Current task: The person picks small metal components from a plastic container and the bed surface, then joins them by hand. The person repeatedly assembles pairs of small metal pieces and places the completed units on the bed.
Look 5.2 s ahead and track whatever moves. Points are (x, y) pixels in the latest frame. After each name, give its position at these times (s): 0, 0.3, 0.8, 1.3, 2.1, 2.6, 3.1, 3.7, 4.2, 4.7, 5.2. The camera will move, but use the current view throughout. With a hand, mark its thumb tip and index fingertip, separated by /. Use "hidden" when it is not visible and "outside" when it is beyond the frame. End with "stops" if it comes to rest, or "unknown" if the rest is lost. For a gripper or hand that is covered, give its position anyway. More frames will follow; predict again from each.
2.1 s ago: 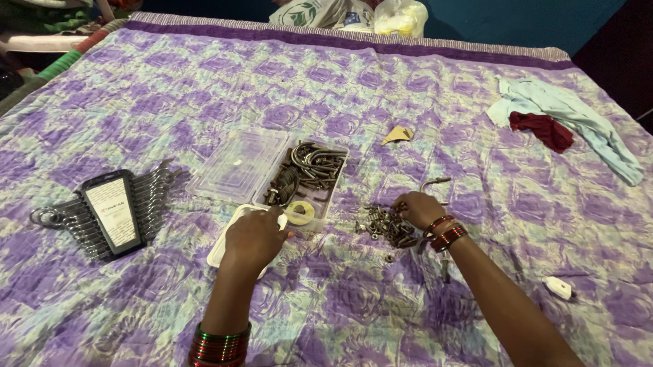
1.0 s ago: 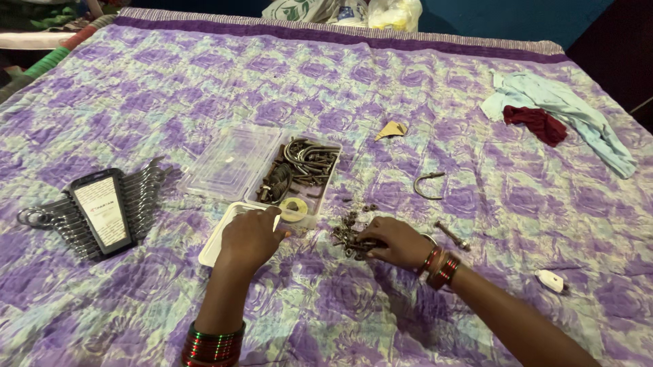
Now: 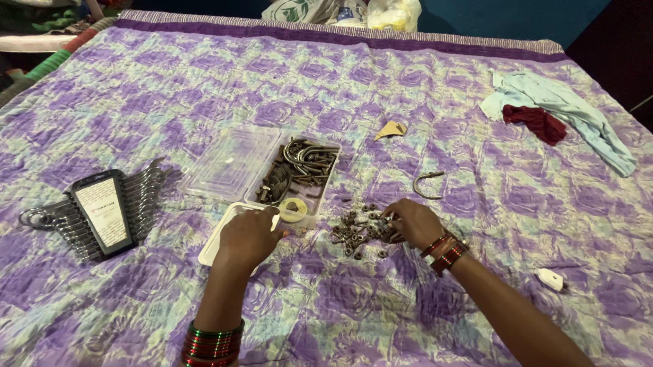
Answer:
left hand: (287, 233)/(274, 212) (286, 233)/(273, 212) (280, 229)/(269, 206) (239, 219)/(226, 202) (243, 218)/(232, 205) (251, 222)/(241, 207) (249, 221)/(237, 203) (247, 221)/(234, 204) (252, 222)/(240, 204) (254, 222)/(241, 204) (239, 217)/(235, 204)
right hand: (392, 223)/(388, 215) (411, 217)/(409, 210) (408, 218)/(408, 214) (315, 234)/(314, 230) (327, 201)/(321, 196) (395, 212)/(397, 212) (385, 209)/(392, 210) (311, 173)/(306, 168) (382, 181)/(378, 177) (383, 212)/(385, 207) (279, 218)/(281, 215)

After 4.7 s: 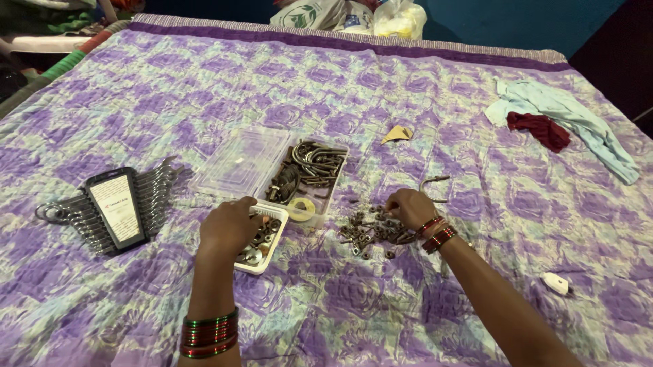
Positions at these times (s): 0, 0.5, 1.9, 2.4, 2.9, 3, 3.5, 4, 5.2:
short dark bolt: hidden hidden hidden hidden (399, 229) (402, 226) (354, 193) (317, 171) hidden
left hand: (263, 219)/(252, 201) (250, 213)/(245, 201) (260, 217)/(249, 199) (265, 219)/(253, 203) (266, 220)/(253, 202) (267, 219)/(253, 201) (263, 219)/(251, 199) (260, 217)/(248, 198) (276, 220)/(261, 205)
right hand: (389, 213)/(391, 209) (287, 216)/(289, 213) (400, 190)/(397, 188) (402, 235)/(396, 231) (398, 232)/(399, 227) (399, 223)/(398, 220) (353, 201)/(350, 186) (315, 176)/(315, 164) (363, 175)/(359, 174)

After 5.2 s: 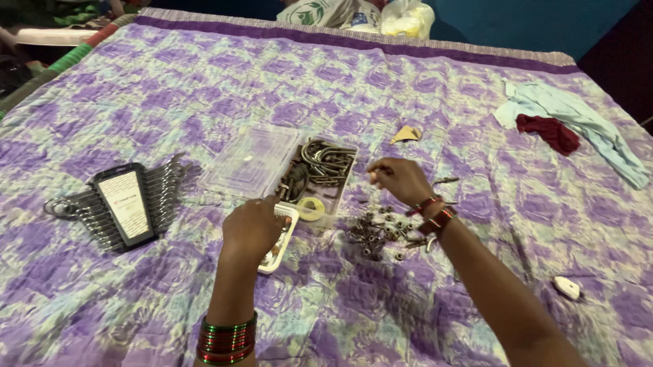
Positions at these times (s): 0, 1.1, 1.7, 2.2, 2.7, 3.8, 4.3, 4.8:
long rusty bolt: (467, 239) (467, 239) (467, 239) (467, 239) (467, 239) (461, 222) (418, 242) (419, 276)
left hand: (288, 220)/(273, 205) (289, 222)/(275, 203) (288, 221)/(274, 204) (288, 220)/(274, 205) (291, 223)/(277, 205) (297, 224)/(283, 206) (352, 247)/(349, 223) (404, 280)/(402, 260)
right hand: (375, 175)/(370, 174) (402, 228)/(400, 222) (341, 151)/(339, 141) (402, 182)/(401, 177) (460, 221)/(458, 219) (454, 212)/(451, 220) (410, 231)/(393, 230) (411, 290)/(396, 269)

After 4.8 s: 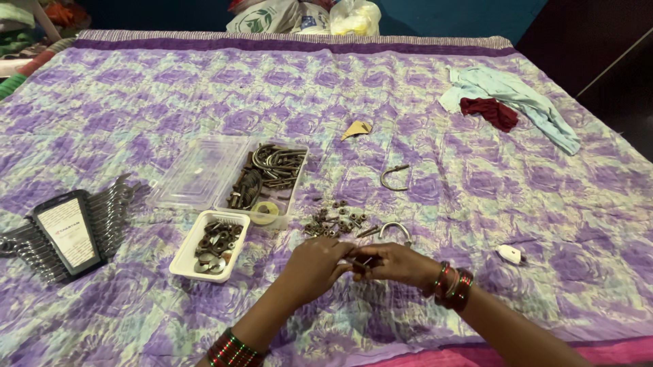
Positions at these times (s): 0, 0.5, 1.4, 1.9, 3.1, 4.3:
long rusty bolt: (359, 262) (356, 260) (347, 249) (350, 245) (346, 244) (343, 243)
small metal nut: hidden (365, 262) (354, 249) (361, 246) (358, 246) (355, 244)
left hand: (352, 268)/(350, 250) (348, 262)/(332, 265) (336, 250)/(326, 252) (337, 247)/(328, 248) (335, 244)/(323, 246) (331, 243)/(324, 244)
right hand: (362, 277)/(349, 259) (369, 265)/(370, 257) (361, 255)/(359, 246) (363, 252)/(360, 239) (365, 248)/(364, 229) (359, 252)/(358, 238)

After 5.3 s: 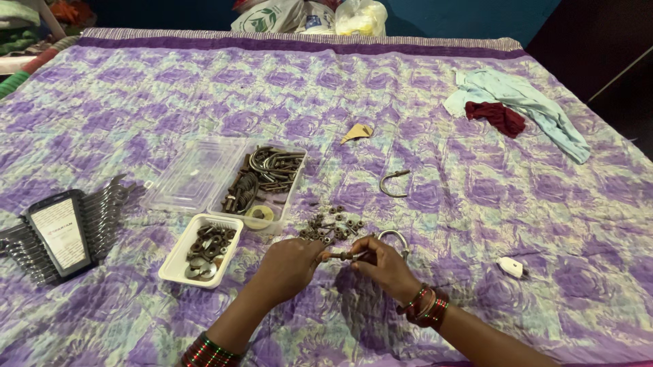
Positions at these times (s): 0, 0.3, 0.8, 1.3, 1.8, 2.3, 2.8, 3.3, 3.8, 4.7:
long rusty bolt: (337, 255) (335, 255) (334, 254) (333, 255) (334, 256) (335, 255) (332, 255) (333, 256) (333, 253) (231, 181)
left hand: (325, 255)/(315, 255) (321, 254)/(314, 254) (321, 253)/(312, 254) (319, 253)/(312, 253) (323, 253)/(314, 254) (322, 252)/(313, 253) (318, 251)/(312, 253) (316, 252)/(311, 254) (318, 250)/(313, 251) (219, 188)/(218, 197)
right hand: (351, 267)/(351, 255) (350, 260)/(347, 260) (353, 264)/(351, 254) (356, 259)/(353, 250) (350, 258)/(345, 259) (353, 266)/(352, 257) (353, 263)/(349, 249) (351, 264)/(343, 258) (356, 262)/(354, 253) (346, 274)/(336, 263)

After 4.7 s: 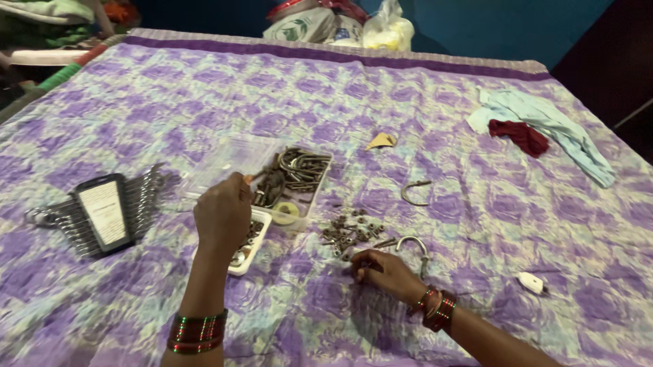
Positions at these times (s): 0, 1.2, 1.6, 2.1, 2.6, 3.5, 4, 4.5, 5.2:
long rusty bolt: (259, 174) (230, 170) (232, 173) (243, 178) (351, 244) (354, 250) (353, 251) (351, 252) (349, 255)
left hand: (247, 180)/(245, 189) (217, 173)/(214, 192) (218, 177)/(214, 192) (236, 182)/(233, 192) (342, 243)/(330, 245) (348, 248)/(333, 247) stops
right hand: (360, 272)/(351, 262) (280, 242)/(275, 235) (288, 233)/(285, 236) (291, 251)/(280, 245) (377, 241)/(359, 248) (368, 258)/(363, 245) (365, 252)/(356, 252) (360, 262)/(355, 249) (358, 265)/(354, 260)

